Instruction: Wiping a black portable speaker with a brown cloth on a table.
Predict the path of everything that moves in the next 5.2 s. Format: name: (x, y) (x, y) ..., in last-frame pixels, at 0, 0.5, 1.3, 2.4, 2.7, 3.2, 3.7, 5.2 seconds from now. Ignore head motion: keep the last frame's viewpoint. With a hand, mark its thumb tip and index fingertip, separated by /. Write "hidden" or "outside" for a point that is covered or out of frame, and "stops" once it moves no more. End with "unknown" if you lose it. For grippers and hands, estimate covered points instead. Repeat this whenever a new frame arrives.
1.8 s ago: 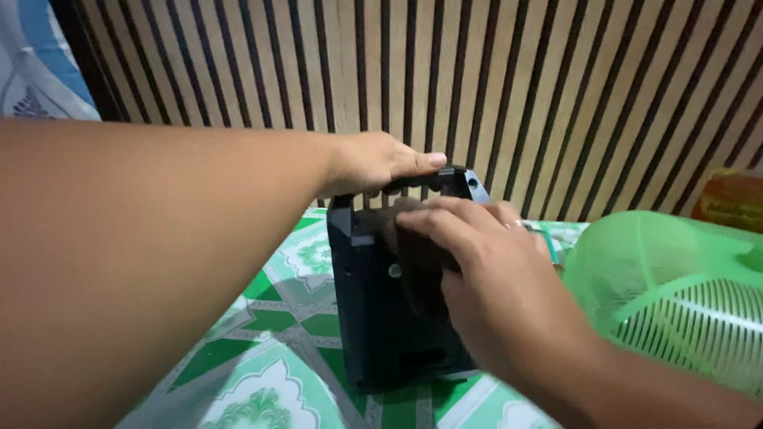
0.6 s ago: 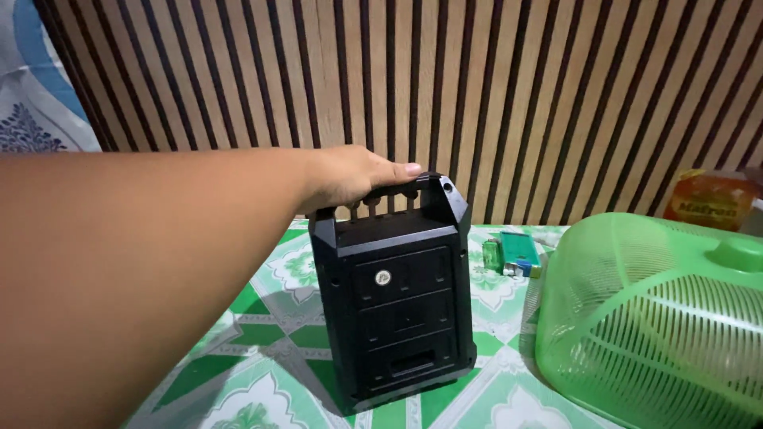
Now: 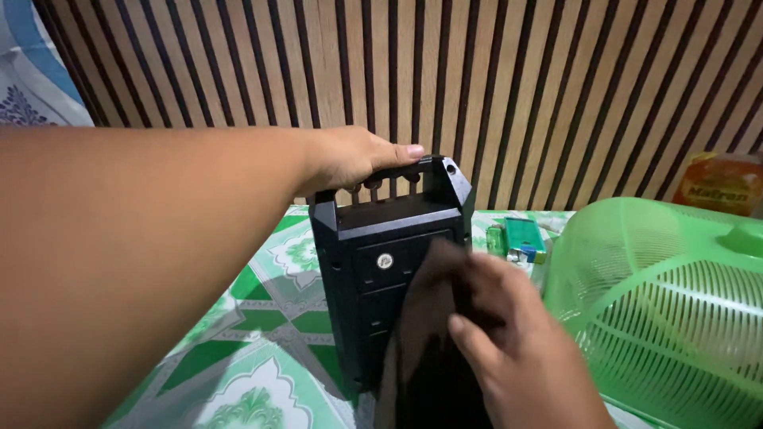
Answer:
black portable speaker: (391, 280) (392, 282) (384, 281) (389, 277) (389, 278) (393, 278) (393, 262) (390, 269)
brown cloth: (427, 340) (416, 372) (404, 327) (413, 326) (412, 324) (410, 355) (397, 310) (414, 388)
left hand: (428, 152)/(414, 175) (424, 155)/(408, 177) (418, 154)/(406, 179) (421, 154)/(407, 180) (421, 154)/(407, 175) (424, 157)/(409, 176) (426, 158)/(411, 176) (417, 153)/(387, 184)
right hand: (454, 322)/(472, 259) (450, 364)/(452, 301) (409, 313)/(411, 239) (425, 361)/(431, 260) (417, 364)/(423, 263) (418, 409)/(403, 338) (370, 410)/(349, 319) (426, 418)/(407, 336)

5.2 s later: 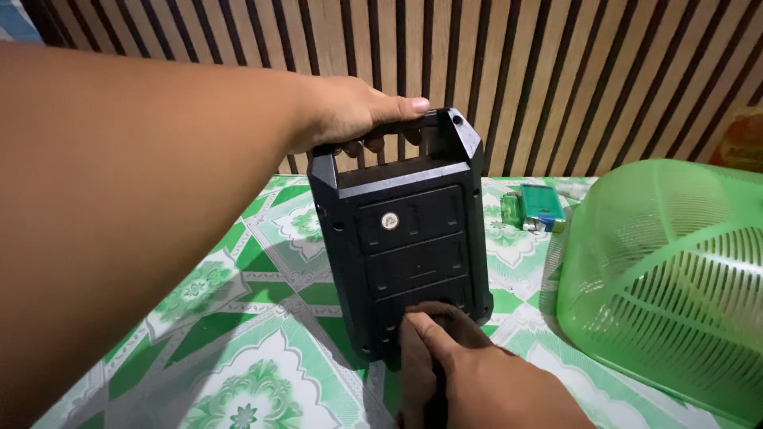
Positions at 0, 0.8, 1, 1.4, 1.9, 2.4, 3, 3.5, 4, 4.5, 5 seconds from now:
brown cloth: (427, 363) (420, 368) (426, 364) (432, 370) (444, 366) (414, 368) (430, 369) (419, 369) (422, 365) stops
left hand: (434, 106)/(400, 146) (436, 108)/(404, 148) (439, 110)/(405, 155) (435, 109)/(406, 150) (438, 110)/(395, 151) (438, 108)/(406, 158) (421, 108)/(388, 152) (434, 111)/(413, 161) (428, 105)/(409, 152) (434, 107)/(413, 158) (432, 100)/(407, 150)
right hand: (440, 395)/(419, 310) (433, 394)/(420, 318) (449, 380)/(449, 316) (444, 385)/(416, 318) (461, 388)/(438, 309) (441, 358)/(432, 336) (458, 380)/(432, 313) (451, 357)/(439, 333) (441, 370)/(421, 318) (446, 364)/(427, 329) (439, 379)/(422, 312)

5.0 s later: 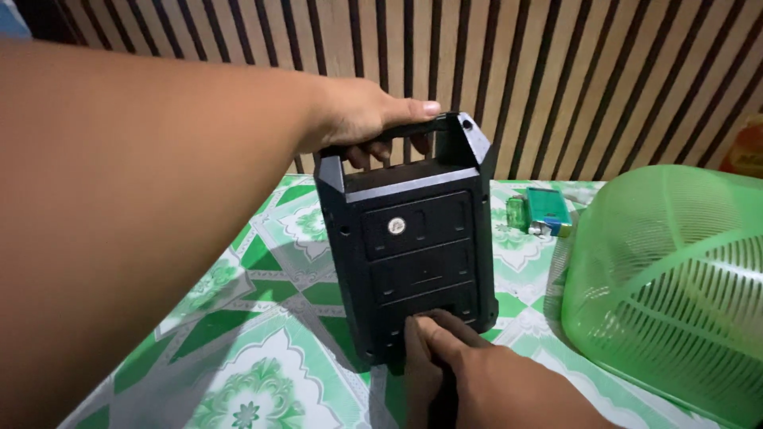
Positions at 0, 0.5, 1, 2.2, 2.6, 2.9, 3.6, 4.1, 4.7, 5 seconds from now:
brown cloth: (429, 369) (422, 370) (453, 375) (435, 375) (420, 374) (424, 371) stops
right hand: (443, 387)/(426, 319) (446, 369)/(436, 337) (470, 398)/(457, 318) (456, 400)/(425, 326) (444, 369)/(434, 337) (452, 378)/(434, 327) (461, 380)/(432, 319) (446, 362)/(437, 324) (448, 367)/(439, 320) (447, 372)/(438, 328)

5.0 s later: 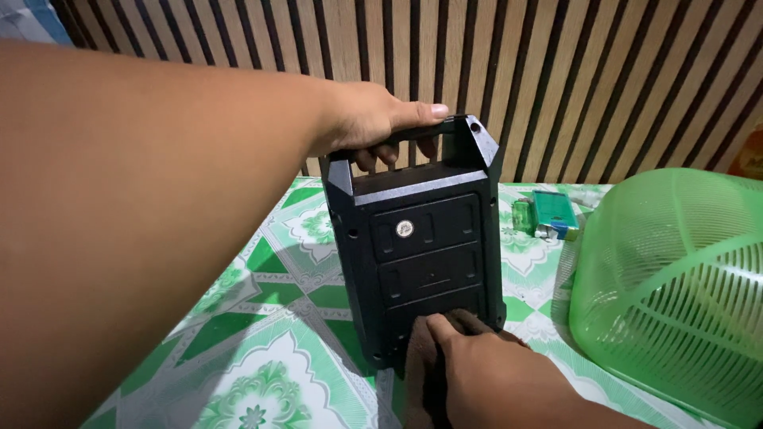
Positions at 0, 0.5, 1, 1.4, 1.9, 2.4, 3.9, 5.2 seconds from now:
right hand: (449, 372)/(440, 329) (455, 373)/(437, 316) (454, 374)/(438, 319) (454, 374)/(438, 317) (451, 375)/(438, 320) (450, 377)/(444, 338) (448, 405)/(428, 324) (471, 373)/(454, 308)

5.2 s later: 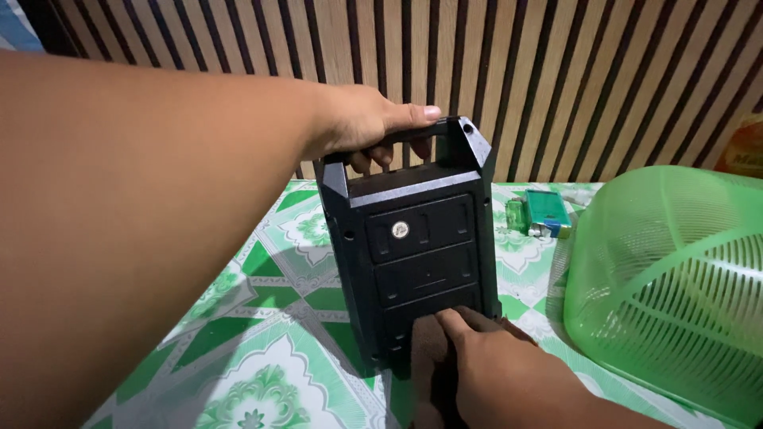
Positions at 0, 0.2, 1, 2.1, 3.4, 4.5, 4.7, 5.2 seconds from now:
brown cloth: (435, 367) (435, 365) (436, 365) (424, 372) (457, 383) (466, 394) (470, 385) (467, 392)
left hand: (443, 109)/(421, 162) (445, 109)/(420, 160) (447, 107)/(422, 160) (434, 115)/(408, 160) (439, 107)/(402, 147) (420, 113)/(384, 149) stops
right hand: (467, 369)/(449, 305) (471, 380)/(451, 307) (469, 373)/(451, 303) (454, 363)/(434, 324) (480, 407)/(455, 301) (487, 428)/(479, 321) (500, 404)/(499, 301) (506, 402)/(504, 299)

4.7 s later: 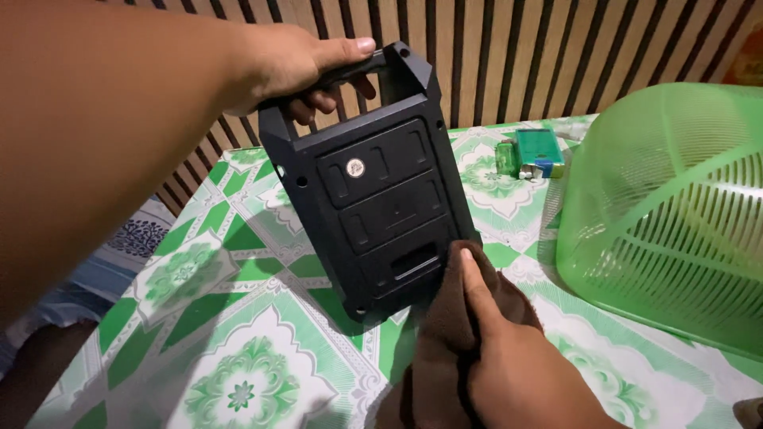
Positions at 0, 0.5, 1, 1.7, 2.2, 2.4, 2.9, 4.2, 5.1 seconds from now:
brown cloth: (451, 334) (450, 341) (459, 341) (463, 341) (464, 324) (435, 333) (416, 344) (405, 347) (415, 314)
left hand: (370, 41)/(343, 95) (370, 45)/(342, 99) (371, 42)/(345, 100) (376, 37)/(367, 91) (375, 36)/(366, 98) (375, 38)/(352, 96) (373, 36)/(362, 96) (383, 38)/(371, 102) (386, 33)/(370, 95)
right hand: (482, 349)/(477, 247) (489, 347)/(484, 245) (500, 337)/(480, 246) (492, 319)/(489, 253) (445, 384)/(419, 309) (426, 388)/(385, 328) (395, 393)/(373, 325) (420, 377)/(394, 325) (434, 374)/(397, 289)

